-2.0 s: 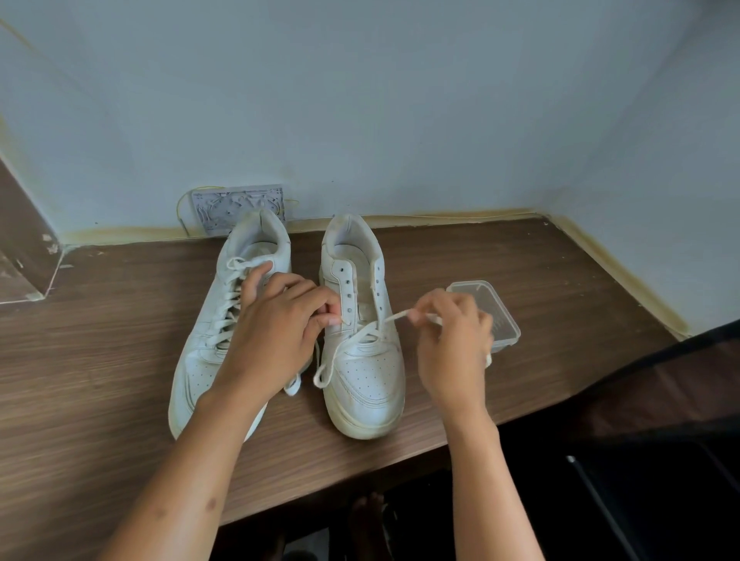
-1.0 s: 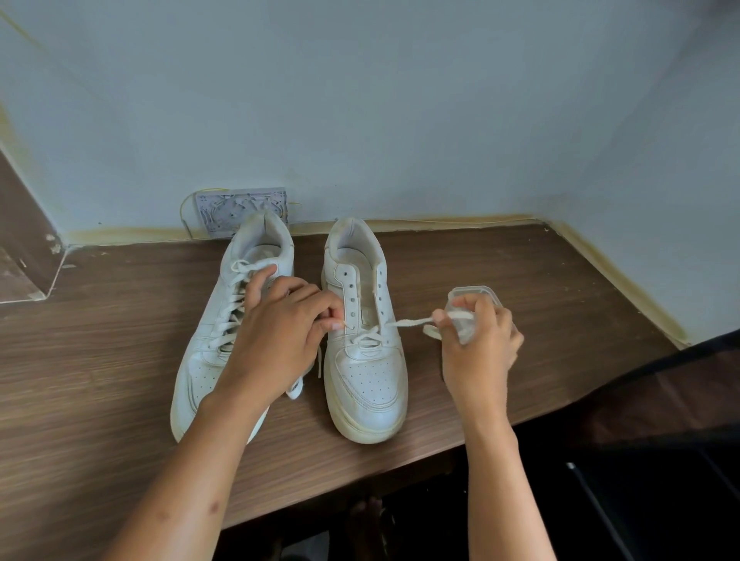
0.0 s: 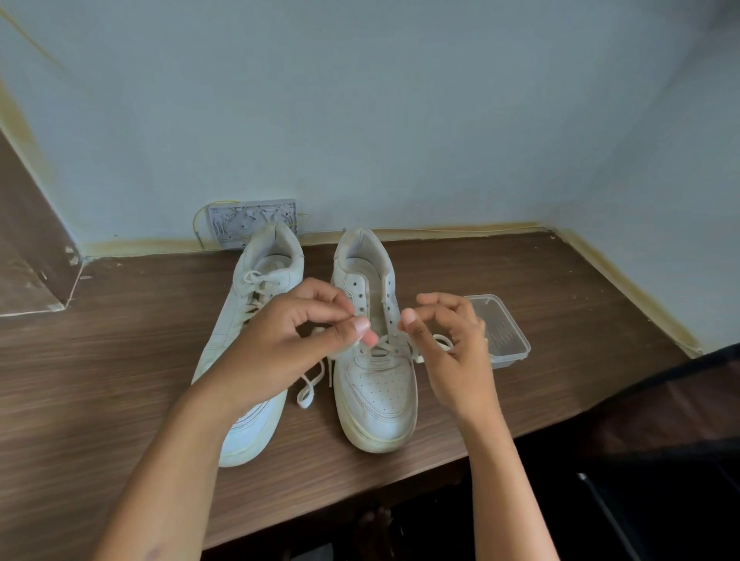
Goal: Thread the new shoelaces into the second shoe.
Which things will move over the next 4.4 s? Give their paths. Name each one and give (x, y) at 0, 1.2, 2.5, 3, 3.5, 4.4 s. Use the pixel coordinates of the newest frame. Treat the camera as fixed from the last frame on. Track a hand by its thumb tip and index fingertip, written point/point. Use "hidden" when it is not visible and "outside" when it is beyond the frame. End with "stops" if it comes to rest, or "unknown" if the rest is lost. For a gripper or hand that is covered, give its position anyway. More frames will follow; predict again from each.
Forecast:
white shoelace: (376, 345) (384, 387) (397, 348) (382, 329) (389, 340) (384, 344)
left hand: (372, 317)/(379, 332) (394, 333)/(396, 336) (393, 346)/(395, 341) (348, 319)/(343, 313) (386, 336)/(381, 337) (379, 335)/(378, 327)
right hand: (398, 311)/(394, 322) (396, 334)/(383, 346) (395, 345)/(387, 355) (433, 338)/(423, 350) (390, 341)/(380, 341) (392, 337)/(396, 334)

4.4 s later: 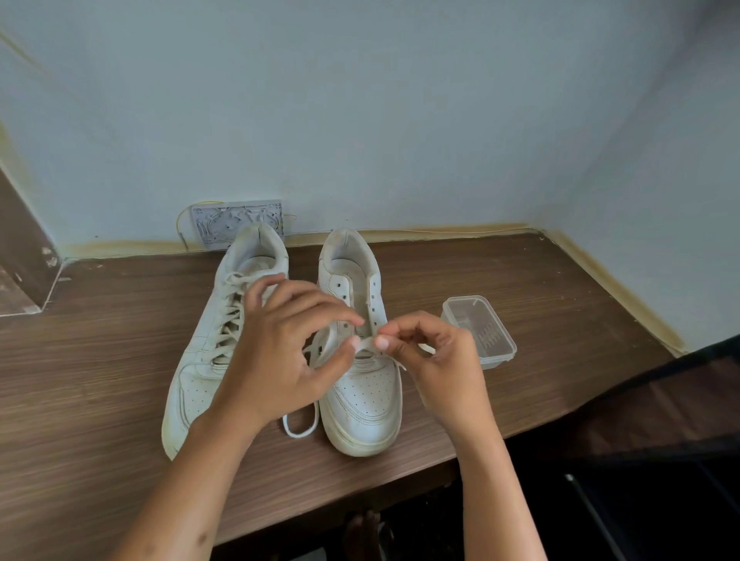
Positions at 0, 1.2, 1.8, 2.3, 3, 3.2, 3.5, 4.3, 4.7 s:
white shoelace: (367, 346) (366, 342) (370, 339) (380, 340) (386, 330) (372, 340) (385, 335) (387, 333) (378, 343)
left hand: (360, 336)/(360, 329) (363, 329)/(361, 330) (362, 323)/(364, 324) (309, 321)/(352, 286) (326, 316)/(349, 285) stops
right hand: (375, 339)/(378, 336) (369, 332)/(395, 325) (381, 331)/(373, 325) (424, 317)/(423, 310) (421, 317)/(429, 307) (369, 330)/(371, 325) (422, 323)/(418, 321) (426, 323)/(421, 319) (386, 320)/(395, 308)

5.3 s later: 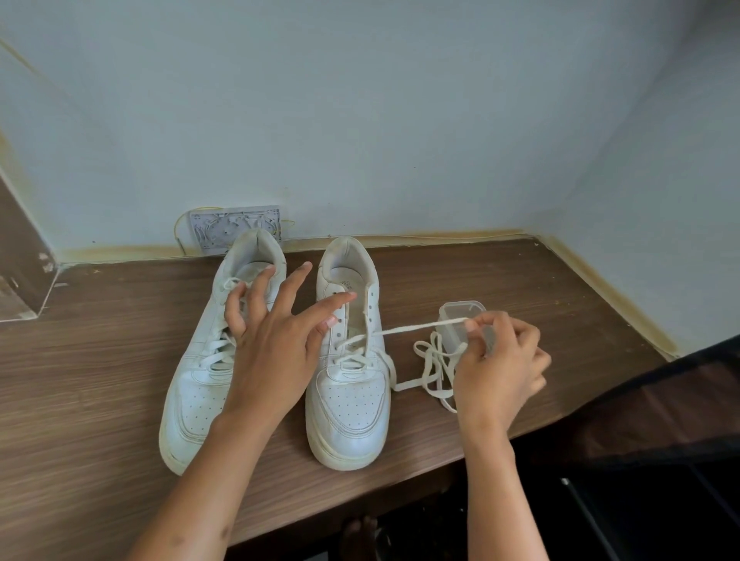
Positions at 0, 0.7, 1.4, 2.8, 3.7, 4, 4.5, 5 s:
white shoelace: (410, 341) (389, 351) (411, 381) (421, 354) (396, 351) (393, 348) (351, 346) (356, 345)
left hand: (324, 321)/(347, 291) (324, 317)/(345, 291) (403, 366)/(409, 347) (379, 345)/(382, 361) (339, 330)/(345, 340) (320, 320)/(336, 310) (354, 336)/(354, 303) (312, 336)/(345, 316)
right hand: (474, 330)/(473, 326) (403, 362)/(400, 355) (412, 388)/(401, 381) (494, 317)/(513, 307) (418, 332)/(414, 326) (431, 324)/(430, 313) (348, 347)/(348, 323) (370, 331)/(366, 330)

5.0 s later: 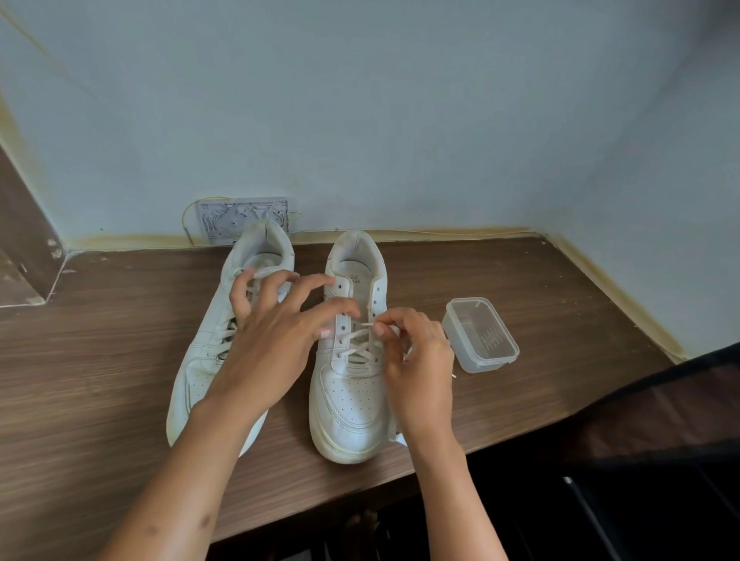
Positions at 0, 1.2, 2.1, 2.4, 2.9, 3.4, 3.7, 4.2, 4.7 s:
left hand: (319, 328)/(353, 309) (329, 339)/(339, 310) (343, 334)/(342, 319) (324, 311)/(321, 318) (350, 330)/(342, 326) (316, 306)/(306, 294) (314, 298)/(308, 303) (342, 323)/(331, 327) (334, 314)/(324, 304)
right hand: (378, 325)/(374, 323) (341, 324)/(344, 318) (347, 332)/(360, 310) (331, 379)/(422, 307) (332, 378)/(428, 310) (332, 379)/(425, 311) (332, 380)/(422, 311) stops

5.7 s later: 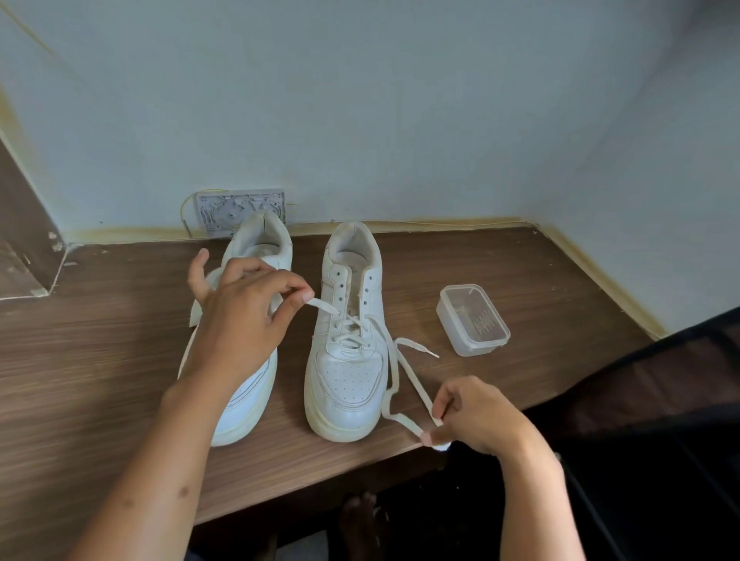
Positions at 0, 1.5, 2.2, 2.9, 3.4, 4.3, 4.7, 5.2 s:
white shoelace: (370, 335) (363, 330) (347, 326) (344, 315) (348, 320) (334, 307) (327, 306) (328, 312)
left hand: (312, 292)/(309, 296) (310, 303)/(346, 276) (320, 302)/(346, 273) (278, 266)/(283, 264) (333, 292)/(325, 296) (276, 259)/(260, 250) (253, 246)/(239, 255) (268, 253)/(263, 258)
right hand: (419, 441)/(434, 419) (397, 301)/(390, 293) (345, 301)/(359, 286) (324, 377)/(406, 286) (327, 378)/(406, 293) (327, 379)/(403, 295) stops

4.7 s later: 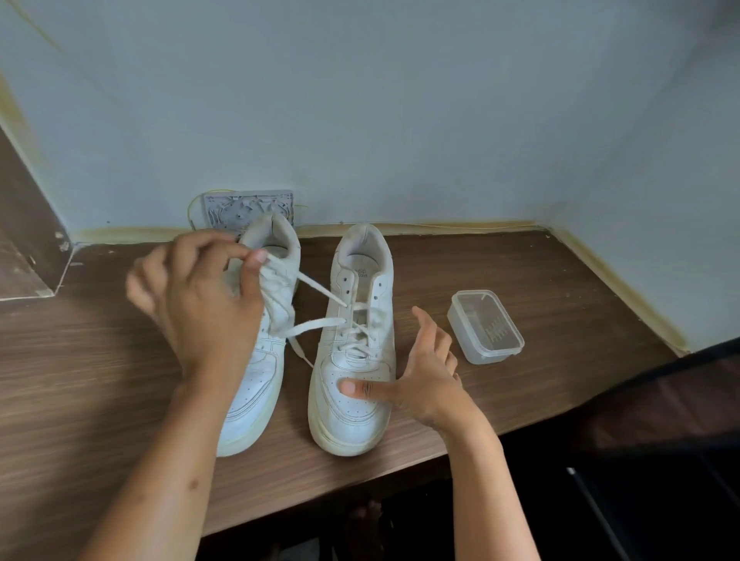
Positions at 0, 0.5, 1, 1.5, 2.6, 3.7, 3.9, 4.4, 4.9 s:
white shoelace: (335, 312) (336, 318) (332, 324) (363, 328) (352, 318) (370, 340) (363, 305) (364, 334) (365, 335)
left hand: (260, 250)/(246, 258) (275, 257)/(270, 261) (316, 343)/(319, 352) (369, 323)/(349, 315) (255, 260)/(249, 260) (364, 299)/(370, 292) (360, 296)/(363, 288) (357, 304)/(359, 302) (371, 305)/(369, 305)
right hand: (334, 389)/(412, 302) (335, 389)/(411, 305) (340, 379)/(414, 298) (344, 387)/(329, 351) (427, 334)/(424, 356) (395, 292)/(398, 282) (362, 307)/(384, 292) (383, 306)/(409, 293) (386, 311)/(380, 301)

